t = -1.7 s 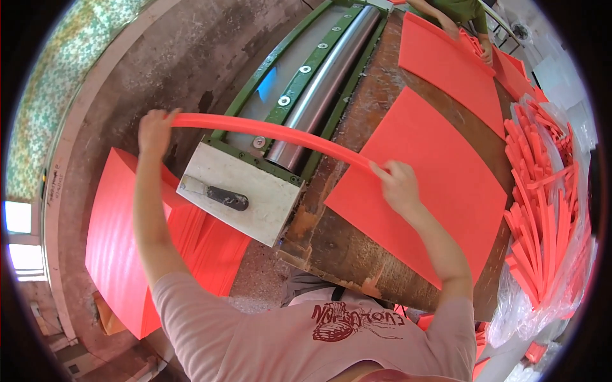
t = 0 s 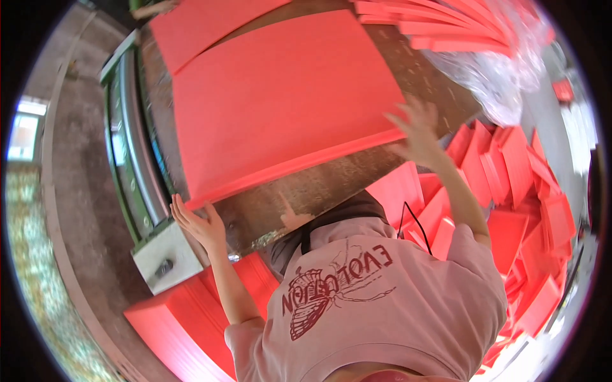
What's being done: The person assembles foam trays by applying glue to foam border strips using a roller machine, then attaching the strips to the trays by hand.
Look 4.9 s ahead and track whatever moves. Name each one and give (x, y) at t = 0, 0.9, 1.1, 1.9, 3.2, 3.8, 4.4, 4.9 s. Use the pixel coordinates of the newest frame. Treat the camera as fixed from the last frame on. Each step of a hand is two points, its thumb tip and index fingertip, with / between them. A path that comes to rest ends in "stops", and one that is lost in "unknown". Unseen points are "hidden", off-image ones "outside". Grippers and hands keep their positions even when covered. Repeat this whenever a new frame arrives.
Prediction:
red foam tray sheet: (282, 100) (190, 97) (226, 115) (260, 102) stops
red foam border strip: (295, 165) (167, 191) (158, 182) (183, 150) (179, 153) stops
red foam border strip: hidden hidden hidden outside (152, 178) (123, 230) (298, 183) (303, 184)
left hand: (200, 198)/(179, 191) (204, 191)/(179, 179) (172, 195)/(166, 181) (209, 174)/(189, 145) (129, 225)/(127, 211) (98, 293)/(89, 285) (228, 232)/(223, 223) (222, 234)/(221, 224)
right hand: (383, 144)/(379, 117) (295, 107)/(297, 75) (334, 14)/outside (365, 7)/outside (202, 115)/(188, 120) (194, 170)/(185, 158) (387, 132)/(383, 121) (381, 141)/(377, 132)

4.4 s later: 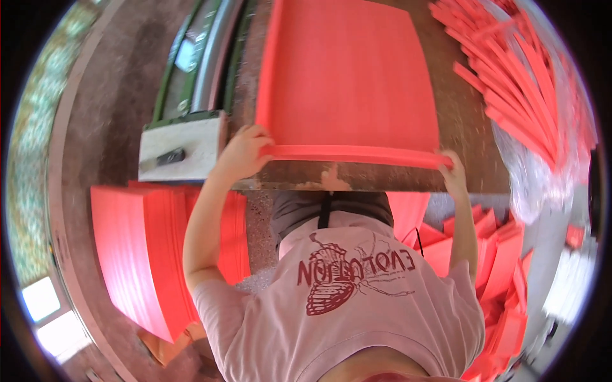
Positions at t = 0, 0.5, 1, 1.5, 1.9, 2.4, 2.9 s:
red foam tray sheet: (349, 76) (349, 76) (349, 76) (346, 80) (329, 64) outside (341, 87)
red foam border strip: (268, 62) (268, 62) (268, 62) (274, 78) (268, 11) outside (420, 91)
red foam border strip: (354, 154) (357, 157) (372, 152) (383, 164) (314, 127) hidden outside
left hand: (267, 156)/(270, 145) (259, 155)/(265, 145) (277, 139)/(253, 120) (294, 173)/(266, 151) (240, 149)/(232, 131) (227, 36)/(214, 28) (272, 83)/(261, 68)
right hand: (437, 163)/(439, 153) (429, 167)/(431, 158) (286, 175)/(288, 125) (379, 127)/(387, 106) (256, 23)/(257, 18) unknown

